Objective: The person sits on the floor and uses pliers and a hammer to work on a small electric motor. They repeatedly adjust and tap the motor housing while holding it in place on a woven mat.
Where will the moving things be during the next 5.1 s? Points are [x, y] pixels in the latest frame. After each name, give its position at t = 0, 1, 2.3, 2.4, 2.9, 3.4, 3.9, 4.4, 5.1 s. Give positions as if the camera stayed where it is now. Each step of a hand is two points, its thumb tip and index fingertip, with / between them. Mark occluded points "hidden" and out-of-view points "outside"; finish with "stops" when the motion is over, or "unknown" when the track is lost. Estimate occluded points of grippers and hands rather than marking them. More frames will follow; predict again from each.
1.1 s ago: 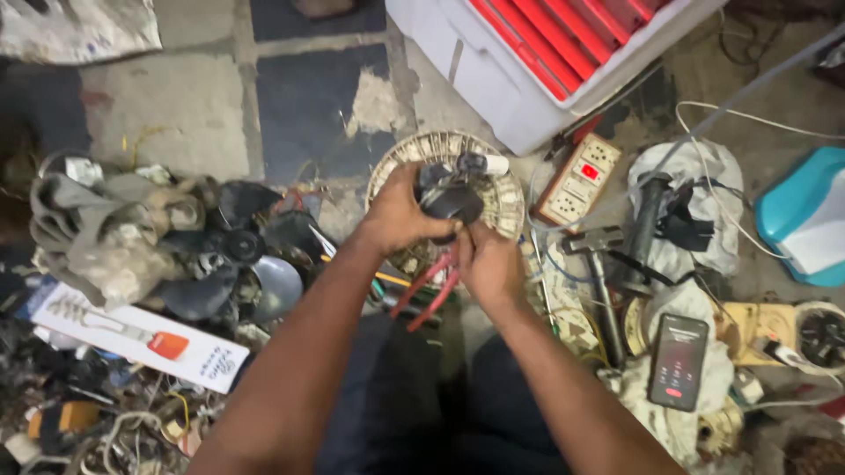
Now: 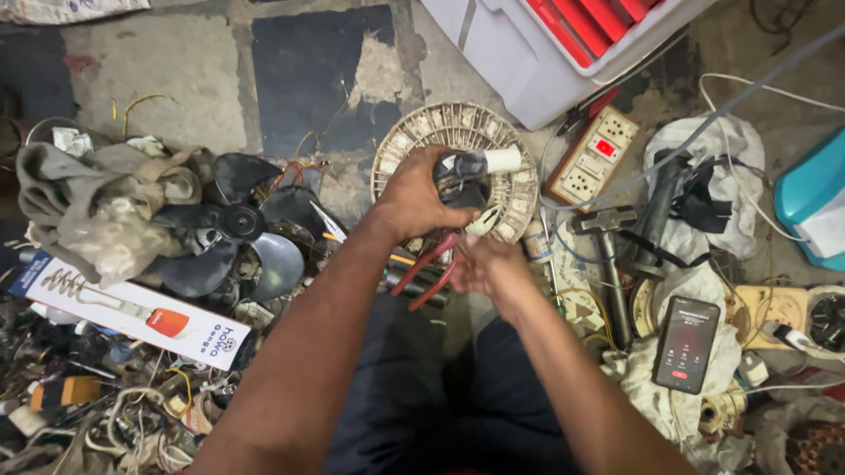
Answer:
left hand: [472, 218]/[450, 151] [460, 226]/[435, 153] [459, 230]/[428, 154] [459, 228]/[426, 154] [460, 228]/[431, 154] stops
right hand: [470, 238]/[456, 251] [469, 240]/[460, 255] [471, 246]/[473, 253] [471, 246]/[476, 254] [474, 246]/[472, 253] [478, 238]/[463, 246] [475, 242]/[472, 251] [480, 246]/[473, 250] [474, 243]/[478, 246]

